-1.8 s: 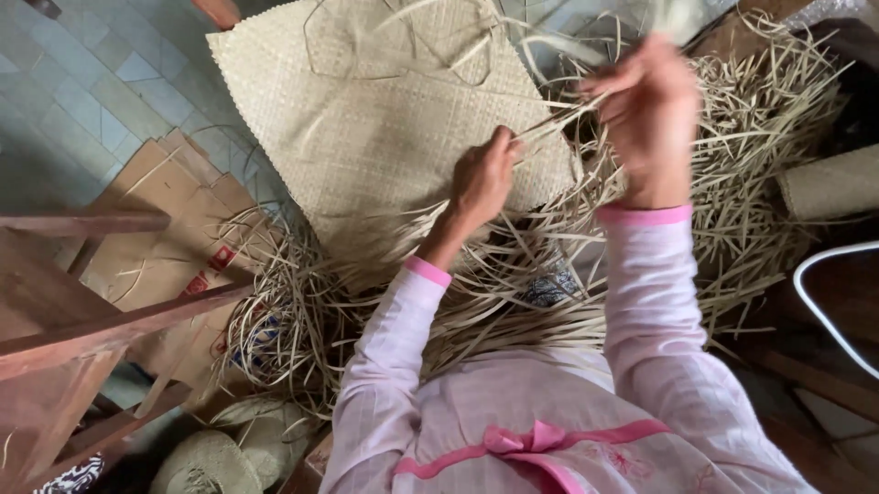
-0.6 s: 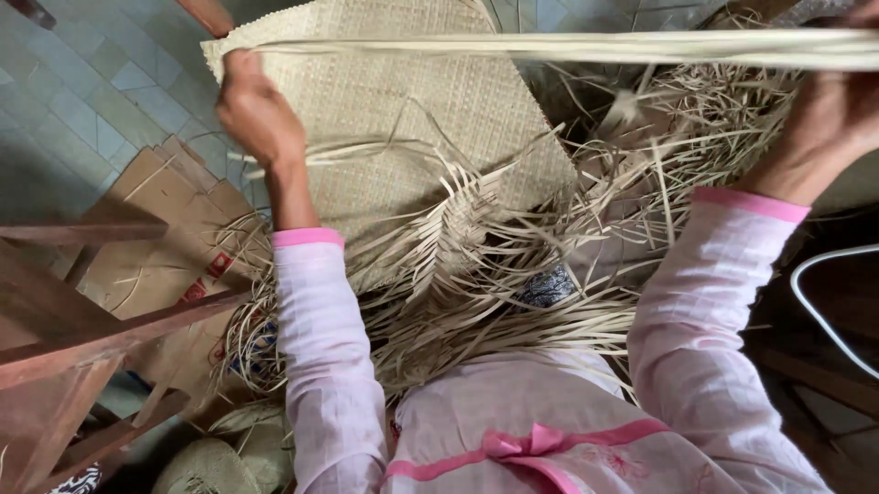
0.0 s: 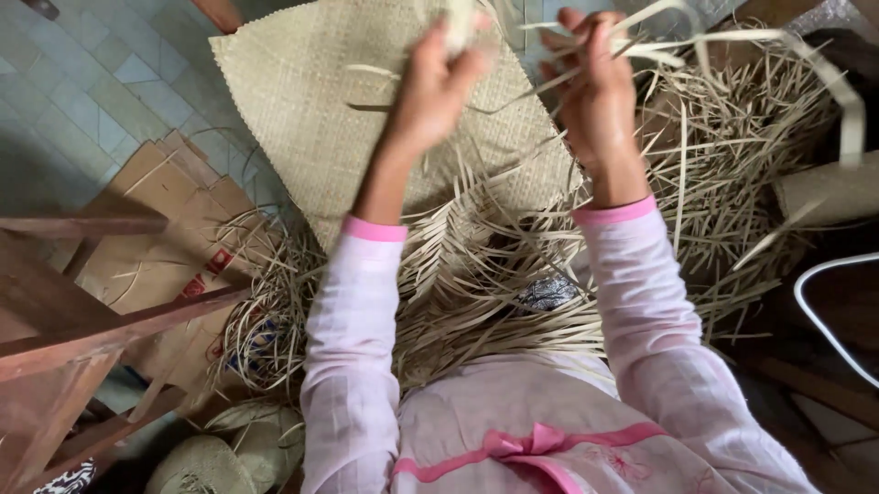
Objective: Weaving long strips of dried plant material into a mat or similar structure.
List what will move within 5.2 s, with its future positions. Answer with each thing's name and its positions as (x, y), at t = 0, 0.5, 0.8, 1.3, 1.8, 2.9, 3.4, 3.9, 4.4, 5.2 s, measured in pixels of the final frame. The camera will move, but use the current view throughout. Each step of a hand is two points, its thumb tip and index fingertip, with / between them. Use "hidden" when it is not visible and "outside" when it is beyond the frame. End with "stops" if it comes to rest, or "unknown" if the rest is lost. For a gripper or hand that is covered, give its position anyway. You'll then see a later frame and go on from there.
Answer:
bunch of long dried palm strips: (536, 41) (546, 79) (568, 58) (507, 16) (396, 32) (290, 29) (401, 8) (380, 56) stops
left hand: (479, 46)/(483, 21) (495, 102)/(493, 105) (322, 62)/(319, 70) (333, 52)/(327, 50) (377, 63)/(359, 63) outside (374, 50)/outside (501, 174)/(501, 153) (437, 155)/(436, 138) (436, 204)/(434, 206)
right hand: (610, 27)/(579, 44) (577, 68)/(561, 65) (802, 40)/(768, 39) (717, 76)/(690, 67) (670, 87)/(640, 73) (620, 158)/(634, 145) (656, 156)/(660, 154) (638, 126)/(640, 116) (757, 159)/(822, 125) (489, 206)/(474, 194)

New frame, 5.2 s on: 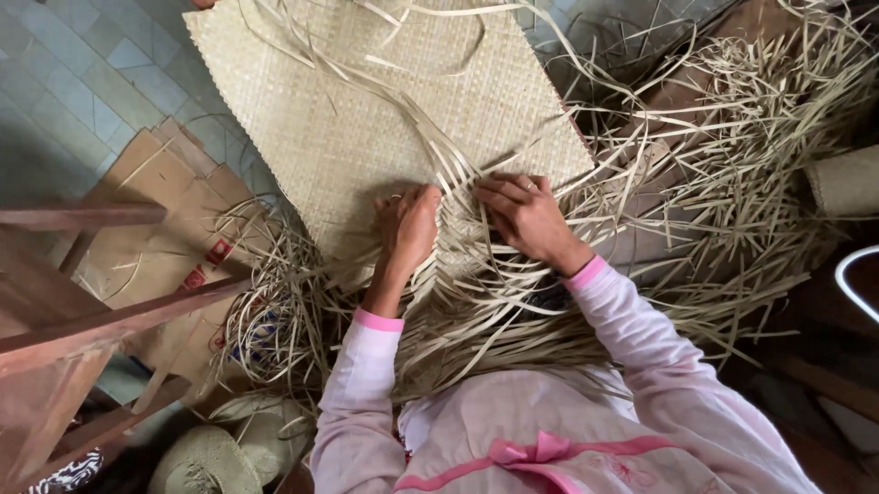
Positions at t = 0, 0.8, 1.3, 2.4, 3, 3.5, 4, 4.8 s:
bunch of long dried palm strips: (371, 55) (371, 55) (371, 55) (371, 55) (361, 52) (404, 41) (400, 76) (400, 76)
left hand: (435, 201)/(433, 204) (451, 195)/(449, 206) (455, 192)/(456, 191) (468, 165)/(461, 154) (458, 122)/(452, 129) outside (430, 186)/(395, 157) (469, 197)/(451, 209)
right hand: (489, 205)/(473, 193) (483, 186)/(496, 198) (482, 191)/(483, 191) (467, 195)/(478, 201) (461, 206)/(475, 210) (470, 197)/(478, 210) (467, 199)/(472, 203) (472, 213)/(490, 219)

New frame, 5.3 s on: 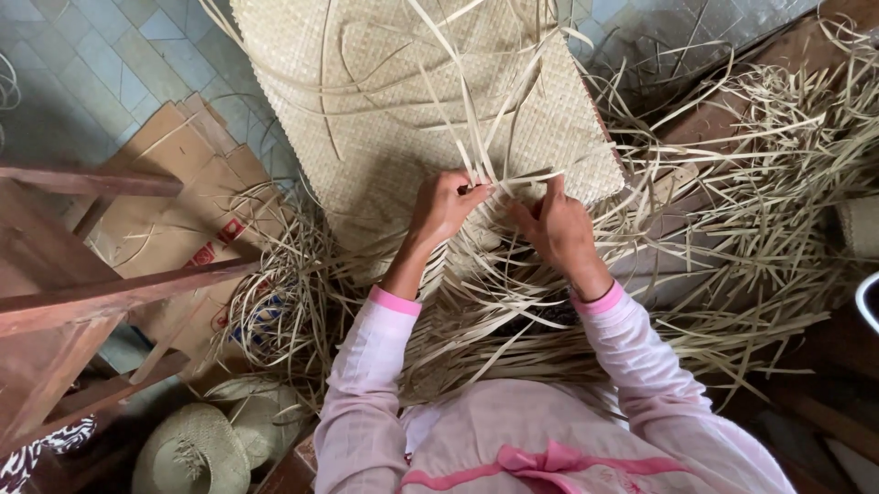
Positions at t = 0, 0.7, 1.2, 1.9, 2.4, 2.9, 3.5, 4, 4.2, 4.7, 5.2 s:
bunch of long dried palm strips: (442, 71) (442, 71) (442, 71) (442, 71) (442, 71) (438, 72) (427, 47) (396, 16) (407, 25) (454, 95) (454, 95)
left hand: (489, 193)/(485, 189) (488, 189)/(486, 188) (479, 190)/(480, 182) (487, 177)/(488, 173) (485, 188)/(486, 178) (497, 176)/(490, 171) (440, 48)/(435, 48) (351, 20)/(348, 12) (403, 31)/outside (473, 182)/(480, 174) (463, 175)/(471, 162)
right hand: (510, 208)/(537, 191) (500, 211)/(508, 206) (499, 215)/(518, 184) (493, 200)/(506, 187) (491, 206)/(505, 185) (492, 200)/(502, 196) (498, 206)/(500, 202) (495, 206)/(505, 189) (494, 195)/(521, 180) (495, 194)/(518, 187) (504, 205)/(497, 199)

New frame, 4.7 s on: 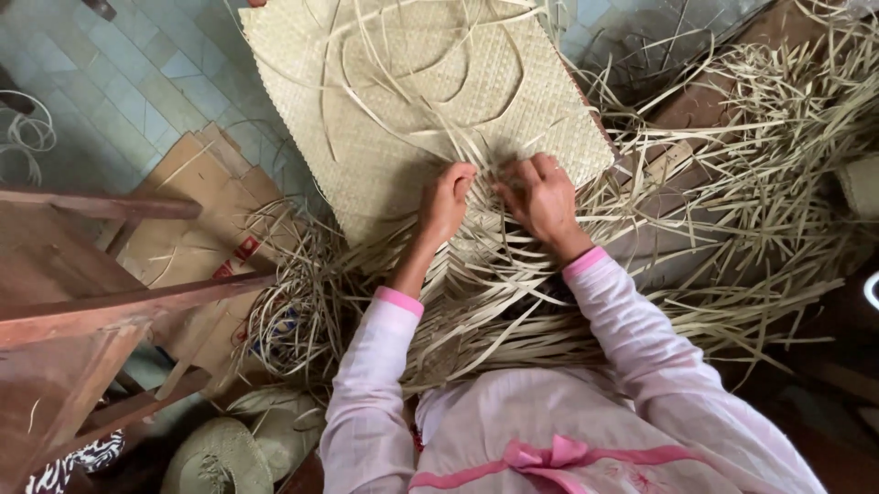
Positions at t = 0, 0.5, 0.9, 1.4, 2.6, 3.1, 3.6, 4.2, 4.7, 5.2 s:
left hand: (468, 179)/(475, 170) (458, 172)/(466, 159) (454, 183)/(465, 177) (445, 213)/(454, 201) (454, 245)/(465, 237) (442, 219)/(461, 216) (457, 246)/(446, 247) (460, 251)/(463, 249) (455, 236)/(474, 215) (455, 226)/(469, 210)
right hand: (490, 189)/(512, 181) (499, 198)/(493, 193) (493, 202)/(480, 185) (492, 209)/(479, 189) (501, 202)/(483, 180) (502, 202)/(482, 182) (498, 202)/(480, 182) (497, 202)/(483, 185) (492, 190)/(476, 174) (485, 184)/(472, 166)

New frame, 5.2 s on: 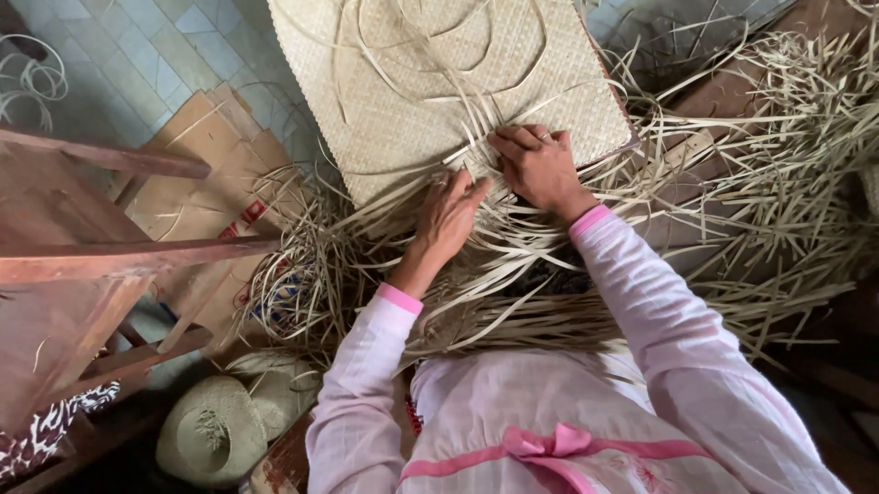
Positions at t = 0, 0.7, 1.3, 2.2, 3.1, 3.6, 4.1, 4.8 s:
single dried palm strip: hidden hidden hidden hidden (613, 284) (605, 280) (694, 285) (587, 317)
left hand: (467, 202)/(483, 187) (464, 200)/(479, 182) (459, 176)/(472, 153) (553, 328)/(560, 328) (562, 293)/(552, 287) (561, 278)/(562, 279) (582, 371)/(570, 377) (372, 373)/(387, 351)
right hand: (502, 159)/(489, 140) (501, 160)/(488, 144) (585, 144)/(573, 128) (735, 270)/(739, 248) (664, 245)/(655, 246) (632, 296)/(625, 308) (775, 203)/(789, 206) (840, 110)/(843, 115)

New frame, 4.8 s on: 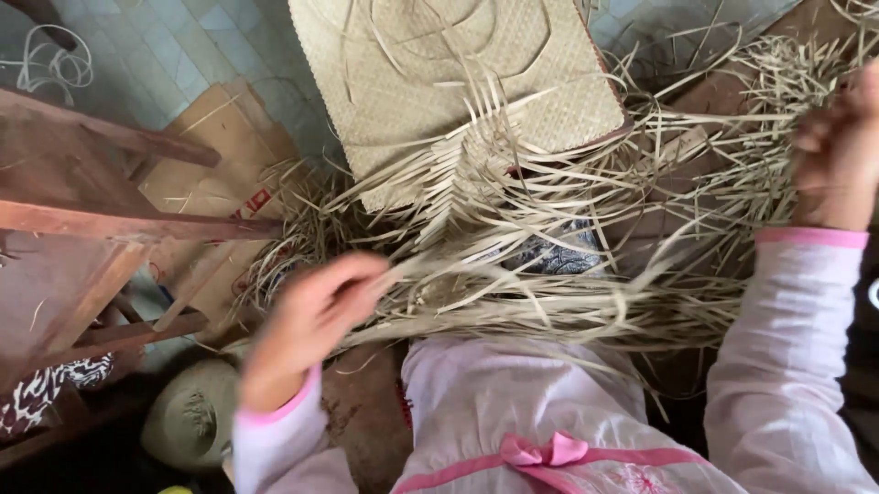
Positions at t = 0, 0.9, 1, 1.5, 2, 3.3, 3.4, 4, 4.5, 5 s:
single dried palm strip: (591, 281) (578, 107) (595, 108) (346, 71) (563, 126) (481, 154) (551, 157) (606, 111) (623, 120) (541, 193)
left hand: (381, 304)/(396, 284) (426, 207)/(442, 212) (380, 230)/(397, 238) (41, 168)/(50, 180) (571, 143)/(574, 135) (442, 112)/(456, 83) (506, 137)/(527, 115) (329, 123)/(345, 119) (426, 139)/(435, 128) (517, 193)/(519, 194)
right hand: (836, 108)/(840, 111) (756, 24)/(756, 35) outside (825, 57)/(806, 56) (603, 166)/(596, 164) (593, 169)/(579, 172) (579, 176)/(580, 196) (824, 120)/(786, 115) (708, 121)/(706, 118) (562, 200)/(557, 202)

